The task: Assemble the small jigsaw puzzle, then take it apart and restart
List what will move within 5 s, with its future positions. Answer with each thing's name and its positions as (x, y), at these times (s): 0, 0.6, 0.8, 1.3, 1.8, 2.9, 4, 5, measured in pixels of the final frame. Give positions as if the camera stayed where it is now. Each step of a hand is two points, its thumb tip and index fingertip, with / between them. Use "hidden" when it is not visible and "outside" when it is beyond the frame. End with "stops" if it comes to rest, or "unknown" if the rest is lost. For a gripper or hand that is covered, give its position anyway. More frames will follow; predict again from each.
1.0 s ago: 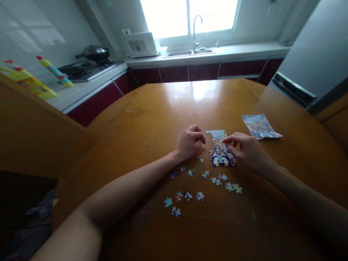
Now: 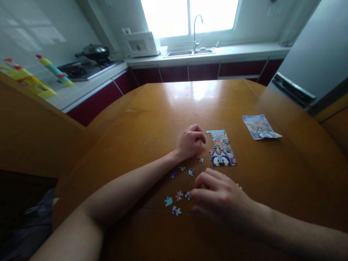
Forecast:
white and blue puzzle piece: (177, 211) (182, 206) (184, 204) stops
right hand: (195, 202)/(193, 199) (188, 234)/(188, 214) (189, 230)/(195, 219) (199, 200)/(200, 198) (235, 138)/(229, 138) (230, 144)/(227, 146) (234, 169)/(234, 175) (229, 170)/(231, 176)

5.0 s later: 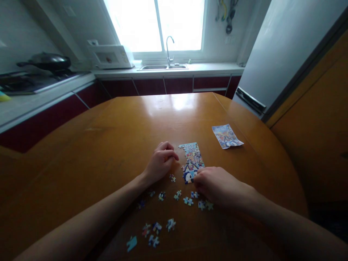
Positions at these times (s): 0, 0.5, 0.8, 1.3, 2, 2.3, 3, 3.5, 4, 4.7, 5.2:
pink puzzle piece: (146, 230) (146, 230) (146, 230) (146, 230) (146, 230) (146, 230) (146, 230) (146, 230) (146, 230) (146, 230) (152, 217)
left hand: (172, 156)/(178, 161) (172, 155)/(178, 161) (172, 156)/(178, 162) (172, 156)/(178, 162) (172, 156)/(177, 162) (171, 156)/(178, 162) (179, 163)/(185, 170) (180, 163)/(185, 170) (176, 159)/(183, 165) (174, 156)/(180, 162) (173, 156)/(180, 161)
right hand: (201, 188)/(203, 194) (203, 189)/(204, 194) (203, 188)/(204, 194) (201, 188)/(203, 193) (198, 173)/(193, 178) (197, 160)/(192, 160) (195, 166)/(186, 170) (198, 170)/(186, 171) (192, 168)/(184, 169) (149, 225)/(152, 232) (146, 235)/(149, 232)

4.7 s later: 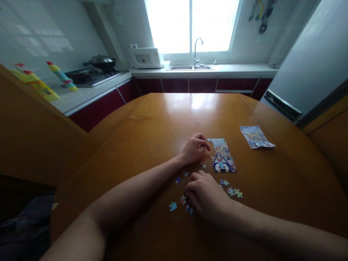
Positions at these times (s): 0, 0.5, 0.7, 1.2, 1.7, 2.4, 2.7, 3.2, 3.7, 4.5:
pink puzzle piece: (183, 200) (189, 190) (191, 186) (197, 176) (214, 150) (212, 153) stops
left hand: (204, 146)/(210, 151) (203, 146)/(210, 151) (203, 146)/(210, 151) (203, 145)/(209, 150) (204, 146)/(210, 152) (204, 146)/(210, 152) (204, 147)/(211, 153) (205, 148)/(212, 153) (205, 150)/(216, 156) (204, 148)/(209, 153)
right hand: (186, 194)/(187, 200) (183, 201)/(184, 200) (183, 203)/(184, 199) (201, 175)/(195, 175) (215, 150)/(213, 151) (214, 151)/(213, 153) (213, 152)/(213, 153) (227, 140)/(220, 139) (226, 147)/(217, 150) (223, 151)/(216, 154)

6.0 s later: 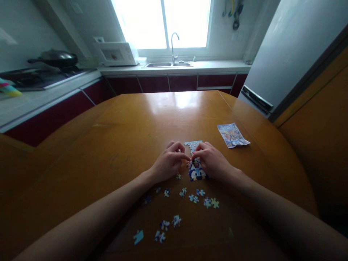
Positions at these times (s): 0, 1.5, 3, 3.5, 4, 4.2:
left hand: (178, 159)/(191, 162) (179, 158)/(190, 163) (181, 157)/(191, 162) (179, 156)/(190, 162) (175, 153)/(185, 156) (176, 152)/(183, 155)
right hand: (198, 158)/(191, 163) (199, 158)/(191, 163) (201, 158)/(191, 163) (201, 158)/(192, 163) (191, 162)/(188, 164) (178, 180)/(182, 179)

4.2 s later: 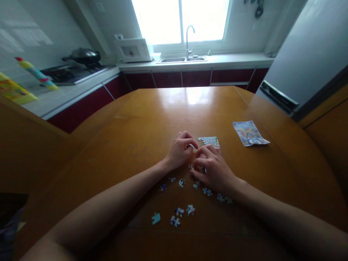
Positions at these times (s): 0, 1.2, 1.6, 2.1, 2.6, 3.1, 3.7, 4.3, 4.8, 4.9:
pale multicolored puzzle piece: (191, 167) (202, 151) stops
left hand: (190, 145)/(197, 149) (194, 148)/(201, 152) (196, 150)/(203, 153) (196, 150)/(202, 154) (194, 148)/(202, 151) (195, 149)/(203, 154) (191, 149)/(200, 151) stops
right hand: (191, 171)/(195, 171) (205, 151)/(205, 152) (209, 148)/(205, 149) (210, 152)/(203, 154) (218, 146)/(209, 149) (214, 150)/(205, 154) (223, 141)/(214, 142) (215, 149)/(205, 153) (215, 152)/(207, 155) (220, 161)/(215, 165)

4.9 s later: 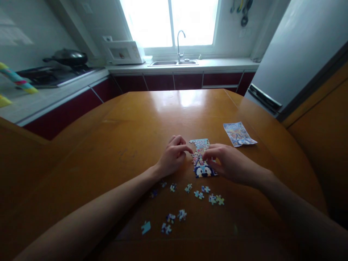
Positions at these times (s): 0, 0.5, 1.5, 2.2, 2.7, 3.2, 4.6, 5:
yellow-green puzzle piece: (220, 200) (219, 200) hidden (196, 154) (197, 151) (196, 150) stops
left hand: (183, 152)/(193, 155) (184, 151)/(191, 155) (185, 151)/(192, 156) (187, 153)/(195, 155) (194, 159)/(201, 158) (186, 153)/(196, 154) (183, 152)/(192, 154) (183, 153)/(194, 155)
right hand: (211, 164)/(206, 168) (222, 196)/(220, 202) (222, 195)/(221, 199) (202, 151)/(198, 154) (208, 147)/(201, 149) (206, 148)/(199, 152) (208, 146)/(200, 144) (205, 147)/(197, 144)

